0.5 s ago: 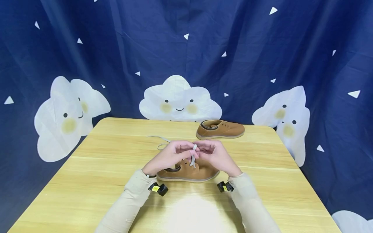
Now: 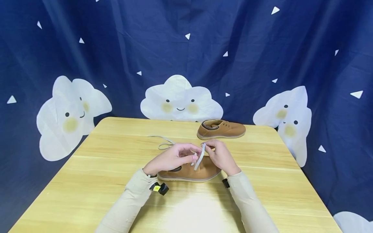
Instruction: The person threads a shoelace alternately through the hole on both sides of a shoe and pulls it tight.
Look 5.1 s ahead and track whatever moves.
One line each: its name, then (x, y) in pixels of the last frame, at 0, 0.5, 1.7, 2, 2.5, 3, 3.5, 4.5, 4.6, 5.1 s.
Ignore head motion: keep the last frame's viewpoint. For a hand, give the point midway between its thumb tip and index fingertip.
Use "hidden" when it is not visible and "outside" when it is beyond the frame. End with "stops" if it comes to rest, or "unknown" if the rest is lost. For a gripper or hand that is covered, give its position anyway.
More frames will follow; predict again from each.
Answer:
light gray shoelace: (199, 157) (197, 159) (195, 159) (195, 159) (195, 159) (196, 160) (194, 160) (190, 160) stops
left hand: (198, 155) (187, 154) (187, 156) (191, 157) (188, 160) (191, 159) (190, 175) (180, 185) (177, 184) (176, 183)
right hand: (200, 147) (195, 145) (191, 148) (191, 150) (191, 151) (199, 158) (198, 166) stops

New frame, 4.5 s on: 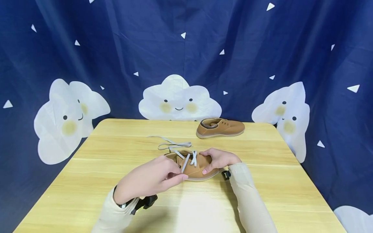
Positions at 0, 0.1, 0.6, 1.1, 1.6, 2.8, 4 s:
left hand: (178, 184) (176, 183) (174, 182) (177, 189) (182, 185) (183, 165) (183, 164)
right hand: (198, 165) (198, 164) (199, 164) (190, 151) (179, 180) (190, 152) (192, 161)

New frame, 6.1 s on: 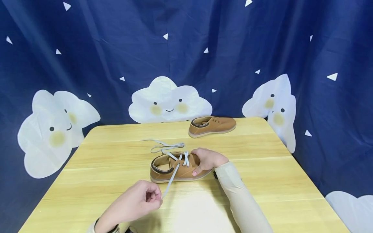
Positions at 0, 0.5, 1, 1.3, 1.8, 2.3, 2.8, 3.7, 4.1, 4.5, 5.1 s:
left hand: (158, 206) (150, 212) (161, 189) (154, 149) (164, 148) (160, 138) (165, 137) (174, 155) stops

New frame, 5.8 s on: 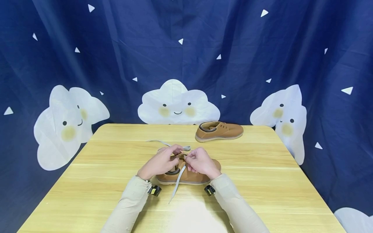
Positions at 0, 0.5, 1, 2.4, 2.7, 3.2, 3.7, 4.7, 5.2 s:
light gray shoelace: (185, 167) (185, 167) (186, 163) (187, 165) (187, 164) (186, 164) (187, 165) (141, 158) (141, 158)
left hand: (181, 155) (181, 156) (178, 145) (179, 149) (184, 155) (175, 154) (172, 153) (161, 179) (158, 177)
right hand: (184, 162) (182, 164) (191, 159) (194, 172) (194, 171) (194, 171) (198, 170) (212, 171) (207, 170)

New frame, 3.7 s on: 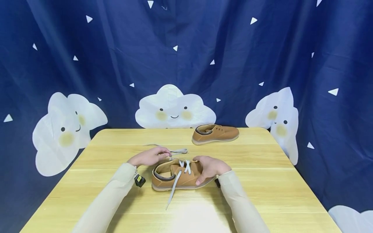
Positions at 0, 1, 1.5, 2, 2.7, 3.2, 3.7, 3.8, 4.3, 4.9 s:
brown leather shoe: (184, 176) (184, 176) (179, 174) (156, 164) (141, 169) stops
light gray shoelace: (184, 167) (138, 161) stops
left hand: (168, 156) (158, 182) (155, 180) (130, 172) (116, 176) (112, 172) (149, 149) (164, 150) (189, 147) (189, 142)
right hand: (194, 172) (209, 173) (204, 172) (181, 164) (165, 170) (171, 169) (211, 151) (219, 147) (237, 138) (240, 132)

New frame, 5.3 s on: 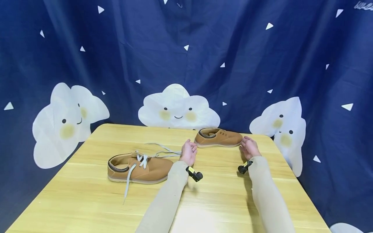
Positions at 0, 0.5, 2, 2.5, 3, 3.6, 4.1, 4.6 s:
brown leather shoe: (219, 138) (220, 144) (210, 186) (198, 191) (194, 192) (194, 190) (192, 187) (192, 185)
left hand: (192, 143) (194, 148) (182, 192) (169, 197) (162, 199) (161, 197) (162, 192) (161, 188)
right hand: (244, 138) (245, 144) (239, 190) (229, 197) (224, 198) (223, 196) (221, 193) (220, 191)

